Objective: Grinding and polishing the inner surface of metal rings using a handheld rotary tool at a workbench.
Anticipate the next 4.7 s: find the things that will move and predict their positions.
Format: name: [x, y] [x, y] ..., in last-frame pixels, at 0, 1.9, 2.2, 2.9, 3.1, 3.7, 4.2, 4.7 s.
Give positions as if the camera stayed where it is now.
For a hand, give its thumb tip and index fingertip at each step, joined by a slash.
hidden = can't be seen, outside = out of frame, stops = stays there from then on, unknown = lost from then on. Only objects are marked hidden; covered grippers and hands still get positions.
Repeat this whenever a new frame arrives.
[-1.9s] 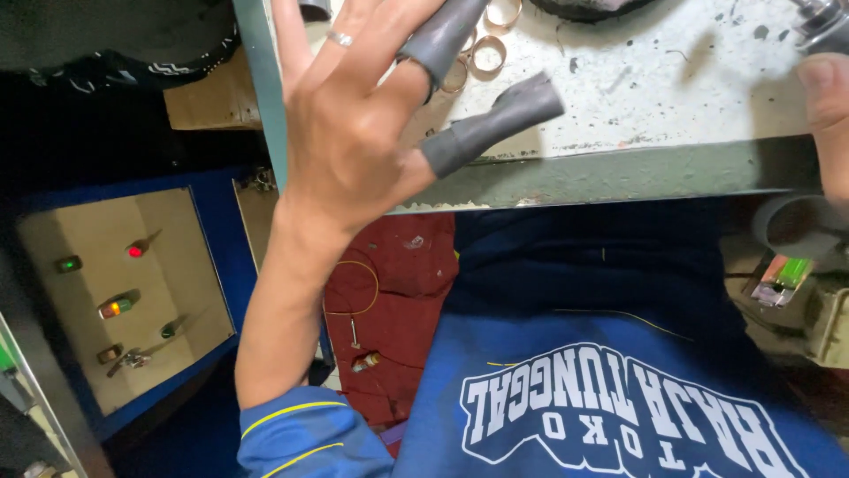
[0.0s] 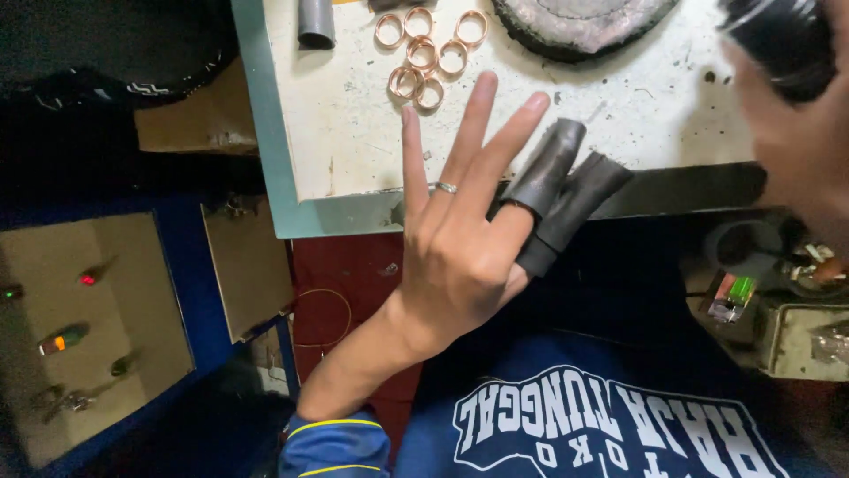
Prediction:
handheld rotary tool: [783, 40] hidden hidden outside [751, 93] [685, 85] [693, 75] [703, 71]
rose-gold metal ring: hidden [601, 40] [599, 42] [594, 46] [590, 54] [583, 62] [587, 54] [595, 43]
left hand: [575, 191]/[522, 216] [550, 46]/[591, 21] [522, 55]/[565, 48] [487, 47]/[502, 70] [581, 53]/[556, 56] [562, 51]/[563, 63] [509, 49]/[514, 82] [513, 38]/[538, 79]

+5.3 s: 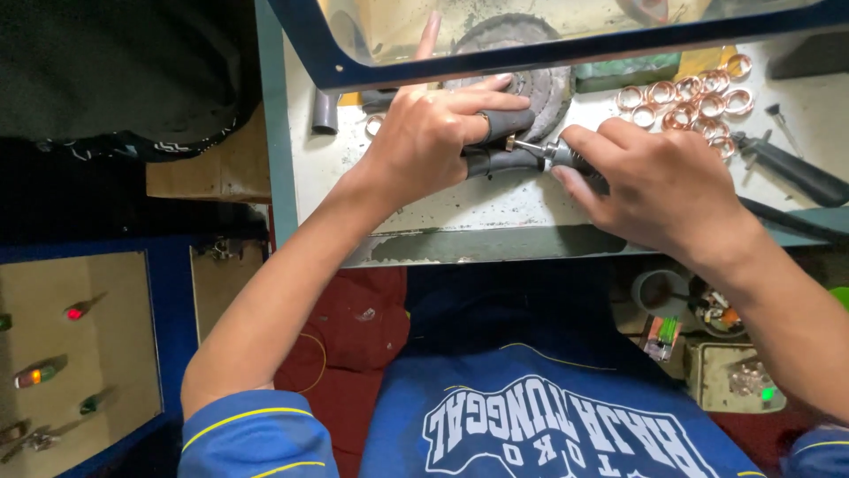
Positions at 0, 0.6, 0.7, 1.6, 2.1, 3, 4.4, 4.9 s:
handheld rotary tool: [573, 159] [577, 158] [577, 159] [578, 155] [582, 157] [584, 157] stops
left hand: [463, 129]/[484, 151] [445, 128]/[449, 160] [446, 129]/[450, 157] [445, 128]/[451, 151] stops
right hand: [559, 174]/[572, 137] [563, 171]/[580, 141] [566, 171]/[580, 140] [567, 169]/[575, 129] [570, 166]/[576, 127] stops

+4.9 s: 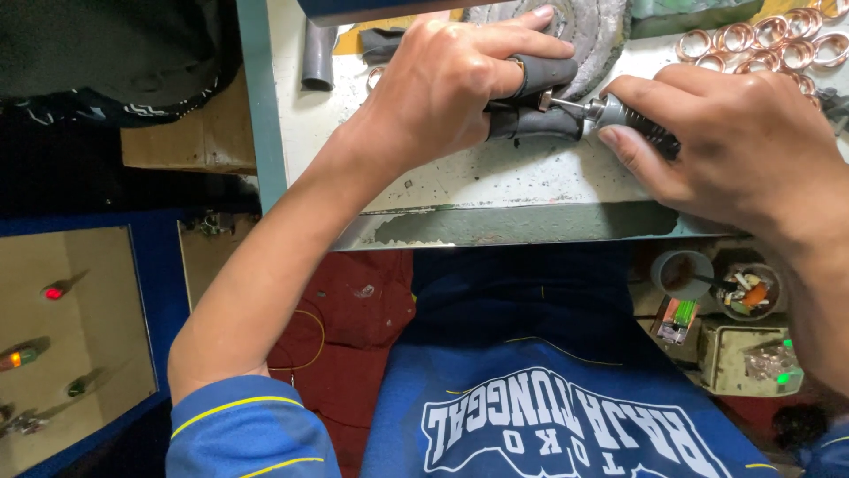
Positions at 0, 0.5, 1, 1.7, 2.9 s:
handheld rotary tool: [634, 121] [634, 120] [633, 119] [635, 121] [670, 128]
right hand: [614, 134]/[624, 90] [611, 133]/[622, 86] [611, 133]/[623, 89] [617, 135]/[624, 90] [639, 138]/[652, 88]

